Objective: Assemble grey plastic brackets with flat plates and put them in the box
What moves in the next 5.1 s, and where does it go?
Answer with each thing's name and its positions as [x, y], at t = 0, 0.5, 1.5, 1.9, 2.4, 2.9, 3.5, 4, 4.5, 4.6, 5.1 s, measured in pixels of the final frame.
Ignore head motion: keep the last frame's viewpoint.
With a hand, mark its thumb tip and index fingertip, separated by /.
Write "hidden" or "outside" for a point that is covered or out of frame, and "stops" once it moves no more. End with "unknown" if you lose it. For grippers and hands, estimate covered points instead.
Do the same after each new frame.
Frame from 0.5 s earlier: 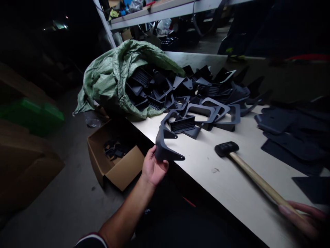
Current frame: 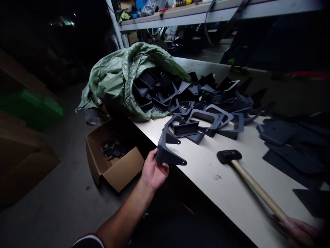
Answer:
grey bracket with fitted plate: [167, 149] [181, 159] [237, 199] [227, 178] [219, 183] [225, 190] [247, 211] [275, 236] outside outside outside
left hand: [158, 150]/[163, 147] [176, 158]/[179, 157] [216, 195]/[215, 188] [215, 189]/[211, 180] [225, 145]/[222, 159] [231, 145]/[221, 162] [261, 163]/[242, 177] [270, 174]/[260, 189] [252, 188]/[246, 193] [251, 192]/[241, 192] [271, 236]/[256, 235]

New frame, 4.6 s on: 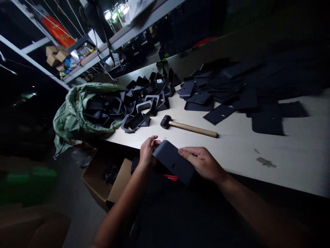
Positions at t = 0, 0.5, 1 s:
grey bracket with fitted plate: [173, 162] [175, 165] [179, 170]
left hand: [157, 135]/[158, 138] [158, 148]/[165, 154] unknown
right hand: [177, 150]/[177, 161] [172, 150]/[175, 157] [171, 153]/[171, 155]

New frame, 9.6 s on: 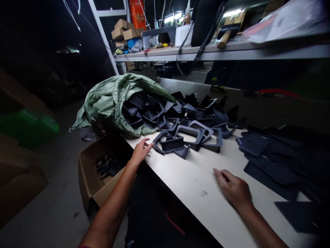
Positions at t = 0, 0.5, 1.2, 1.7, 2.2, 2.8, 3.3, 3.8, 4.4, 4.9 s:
grey ribbed plastic bracket: [158, 142] [166, 143] [151, 141] [160, 159] [186, 194] [197, 198] [198, 206] [231, 185] [214, 192] [212, 191]
left hand: [153, 143]/[151, 141] [165, 148]/[163, 148] [146, 142]/[143, 145] [149, 169]/[147, 174] [169, 200]/[171, 201] [182, 185]/[187, 193] [194, 197]/[197, 200] [189, 189]/[189, 180] [194, 183]/[197, 186] [190, 180]/[195, 183]
right hand: [215, 171]/[218, 178] [214, 170]/[218, 179] [218, 169]/[221, 179] [184, 167]/[182, 157] [195, 190]/[191, 189] [214, 208]/[210, 198] [208, 211]/[205, 206] [232, 204]/[229, 200] [223, 201]/[223, 204] [222, 199]/[221, 200]

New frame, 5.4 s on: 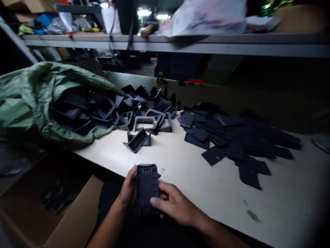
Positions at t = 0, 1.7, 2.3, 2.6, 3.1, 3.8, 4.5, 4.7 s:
grey ribbed plastic bracket: [147, 188] hidden hidden [158, 173] [159, 174] [148, 165] [144, 164] [145, 164]
flat grey plastic plate: hidden hidden hidden [263, 161] [193, 161] [174, 156] [151, 159] [152, 158]
right hand: [149, 200]/[149, 197] [240, 145]/[238, 144] [280, 154]/[277, 153] [290, 158]/[276, 156] [206, 162]/[204, 164] [171, 163]/[173, 153] [151, 174]/[151, 156] [152, 172]/[152, 154]

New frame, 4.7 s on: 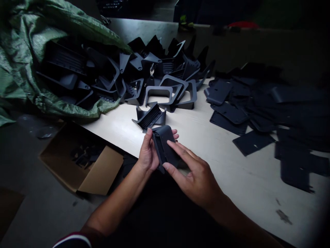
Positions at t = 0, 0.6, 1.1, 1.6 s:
grey ribbed plastic bracket: [157, 152] [158, 152] [166, 146] [170, 156]
flat grey plastic plate: [168, 145] [167, 148] [174, 161] [176, 170]
left hand: [149, 126]/[170, 129] [154, 131]/[173, 129] [158, 120]/[168, 125] [167, 115]/[171, 128]
right hand: [167, 162]/[168, 141] [169, 157]/[172, 137] [170, 157]/[169, 156] [171, 167]/[167, 155]

